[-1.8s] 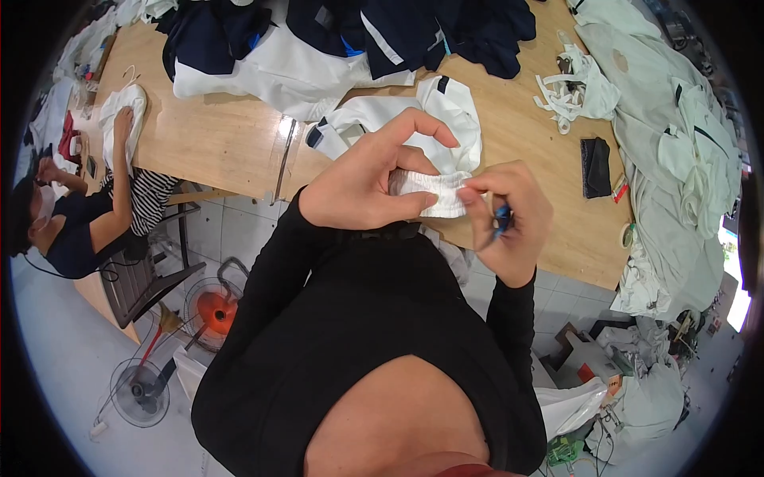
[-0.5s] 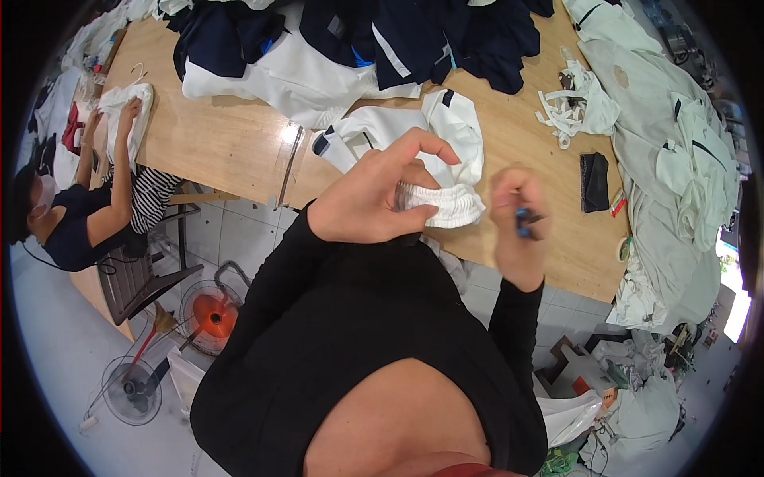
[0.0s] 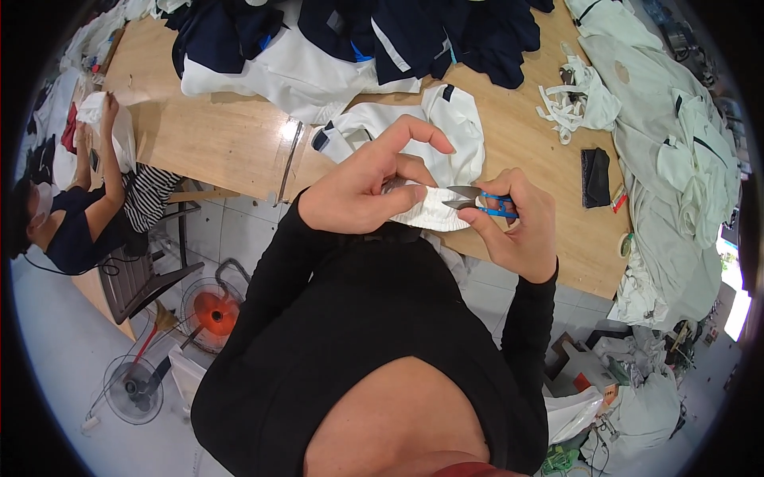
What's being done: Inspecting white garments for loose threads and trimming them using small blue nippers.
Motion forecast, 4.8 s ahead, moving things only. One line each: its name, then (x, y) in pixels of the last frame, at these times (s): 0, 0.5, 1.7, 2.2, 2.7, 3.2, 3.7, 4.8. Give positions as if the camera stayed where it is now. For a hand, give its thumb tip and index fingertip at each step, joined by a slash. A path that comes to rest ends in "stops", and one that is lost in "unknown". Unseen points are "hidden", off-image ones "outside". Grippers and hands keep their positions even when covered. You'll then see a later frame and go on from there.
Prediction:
blue thread nippers: (485, 202) (487, 204) (520, 164) stops
white shorts with navy trim: (430, 149) (429, 148) (417, 126) (393, 106) (470, 65) (705, 147) stops
left hand: (415, 197)/(439, 151) (416, 193)/(444, 154) (405, 158)/(411, 145) (232, 58)/(189, 42) (332, 109)/(332, 38) (425, 238)/(471, 214) (507, 378)/(512, 371) (386, 26)/(392, 34)
right hand: (460, 213)/(487, 192) (459, 214)/(485, 200) (489, 160)/(503, 150) (569, 151)/(612, 136) (588, 74)/(594, 66) (604, 197)/(604, 197) (466, 184)/(490, 166) (472, 180)/(494, 163)

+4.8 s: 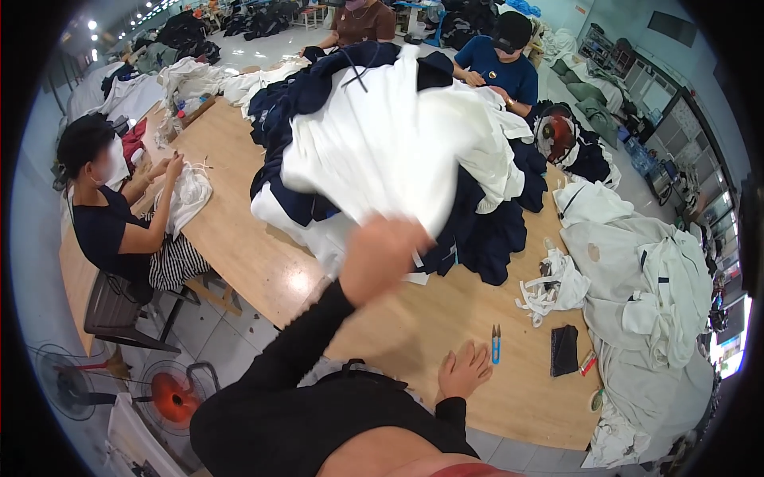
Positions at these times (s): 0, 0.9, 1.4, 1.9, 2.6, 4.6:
white drawstring shorts: (382, 155) (423, 320) (426, 323) (434, 326) (424, 326) (429, 348)
left hand: (421, 242)/(422, 247) (357, 320)/(365, 296) (394, 323)/(398, 316) (385, 306)/(409, 291) (392, 332)/(436, 298) (412, 313)/(403, 332)
right hand: (454, 356)/(474, 343) (457, 358)/(469, 352) (449, 368)/(459, 359) (494, 376)/(493, 373) (454, 352)/(458, 330) (491, 354)/(491, 348)

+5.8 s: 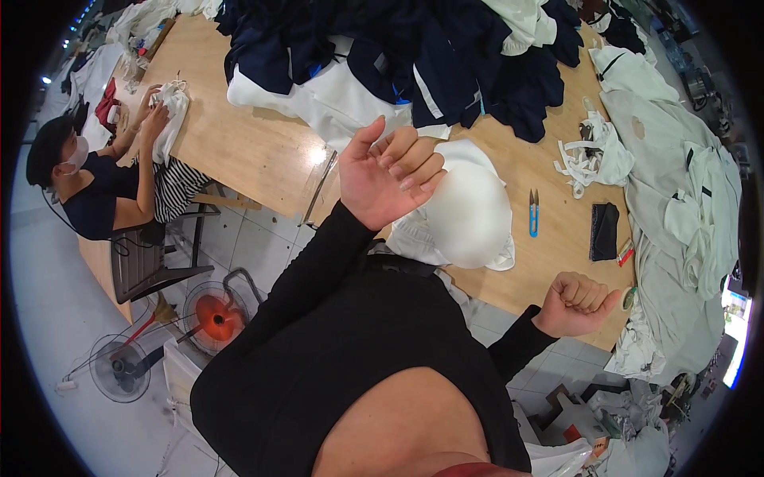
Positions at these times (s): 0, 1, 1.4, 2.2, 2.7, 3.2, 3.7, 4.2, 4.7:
white drawstring shorts: (460, 209) (460, 209) (460, 209) (460, 209) (460, 209) (452, 206) (463, 210) (470, 188) (464, 196)
left hand: (380, 117)/(379, 164) (430, 217)/(507, 208) (352, 239)/(450, 252) (276, 408)/(280, 423) (293, 315)/(328, 302) (384, 216)/(393, 208) (418, 189)/(410, 177) (381, 143)/(388, 112) (360, 157)/(366, 127)
right hand: (622, 290)/(591, 311) (602, 300)/(601, 239) (564, 346)/(573, 296) (503, 444)/(481, 460) (527, 428)/(503, 427) (476, 253)/(481, 251) (524, 230)/(530, 226) (536, 258)/(544, 254) (533, 278)/(542, 278)

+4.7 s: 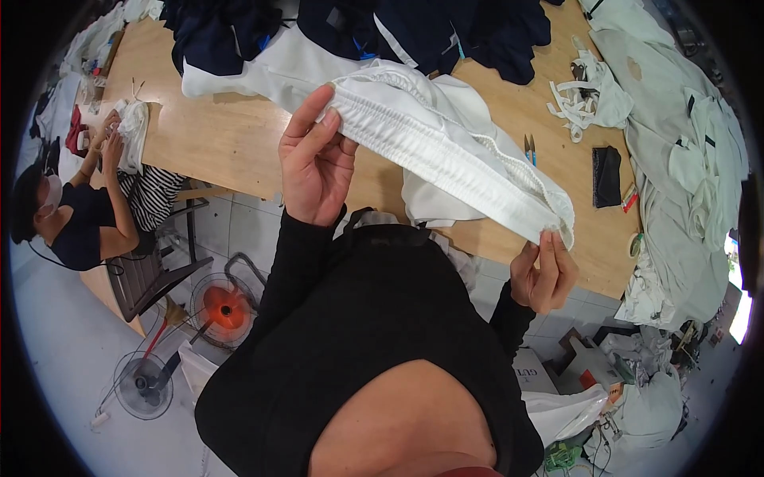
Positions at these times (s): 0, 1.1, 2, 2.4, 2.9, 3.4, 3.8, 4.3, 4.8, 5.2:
white drawstring shorts: (451, 149) (453, 141) (451, 141) (453, 139) (442, 130) (444, 136) stops
left hand: (322, 122)/(323, 87) (420, 141)/(426, 139) (439, 121)/(446, 141) (352, 99)/(371, 124) (369, 173)/(389, 157) (362, 168)/(380, 152) (367, 176)/(386, 157) (354, 168)/(375, 157) (355, 174)/(376, 162) (353, 180)/(374, 168)
right hand: (540, 234)/(550, 234) (458, 197)/(465, 199) (462, 205)/(467, 202) (458, 201)/(467, 195) (475, 185)/(480, 186) (571, 222)/(566, 212) (558, 230)/(556, 214) (545, 230)/(544, 211) (545, 234)/(544, 215) (543, 238)/(544, 219)

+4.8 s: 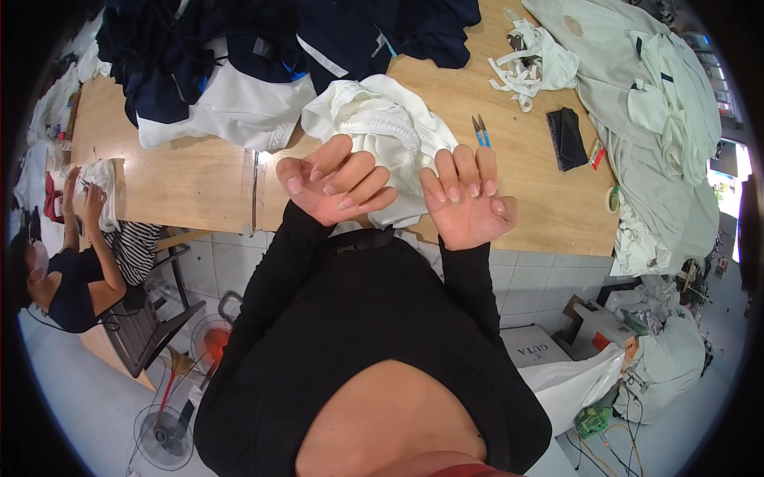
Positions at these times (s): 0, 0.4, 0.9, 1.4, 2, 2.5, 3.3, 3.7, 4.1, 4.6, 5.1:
left hand: (295, 193)/(313, 178) (294, 199)/(311, 184) (291, 211)/(319, 203) (285, 277)/(333, 220) (238, 321)/(284, 291) (255, 293)/(306, 233) (370, 154)/(376, 135) (384, 177)/(379, 128) (382, 174)/(376, 134) (386, 174)/(385, 147) (381, 171)/(379, 145)
right hand: (496, 208)/(492, 190) (494, 213)/(492, 195) (499, 218)/(494, 200) (460, 307)/(443, 253) (462, 376)/(424, 315) (458, 343)/(428, 259) (406, 182)/(404, 162) (408, 166)/(410, 147) (429, 157)/(435, 159) (392, 166)/(395, 154) (421, 162)/(429, 163)

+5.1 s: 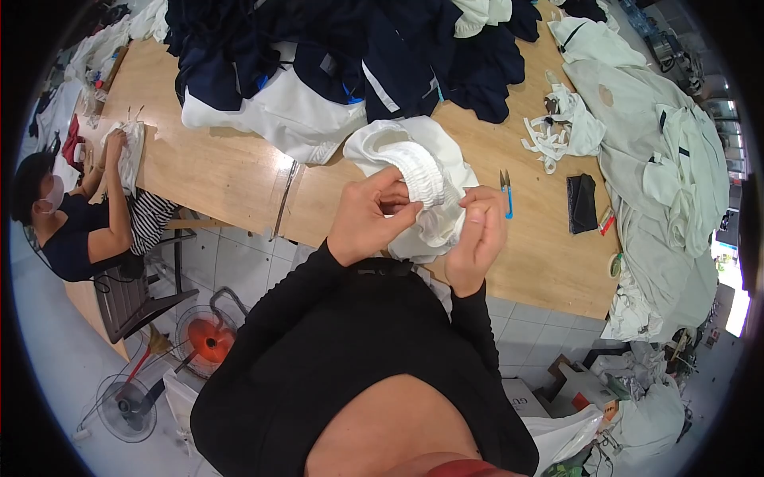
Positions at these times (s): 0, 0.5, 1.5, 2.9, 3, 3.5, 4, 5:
left hand: (418, 208)/(421, 183) (418, 212)/(415, 202) (407, 205)/(409, 178) (422, 210)/(418, 172) (422, 208)/(417, 172) (418, 203)/(413, 167) (423, 215)/(421, 180) (424, 217)/(424, 188)
right hand: (457, 207)/(464, 209) (436, 195)/(444, 193) (483, 205)/(477, 210) (477, 205)/(473, 214) (459, 211)/(463, 215) (463, 205)/(466, 212) (442, 202)/(449, 200) (449, 185)/(455, 186)

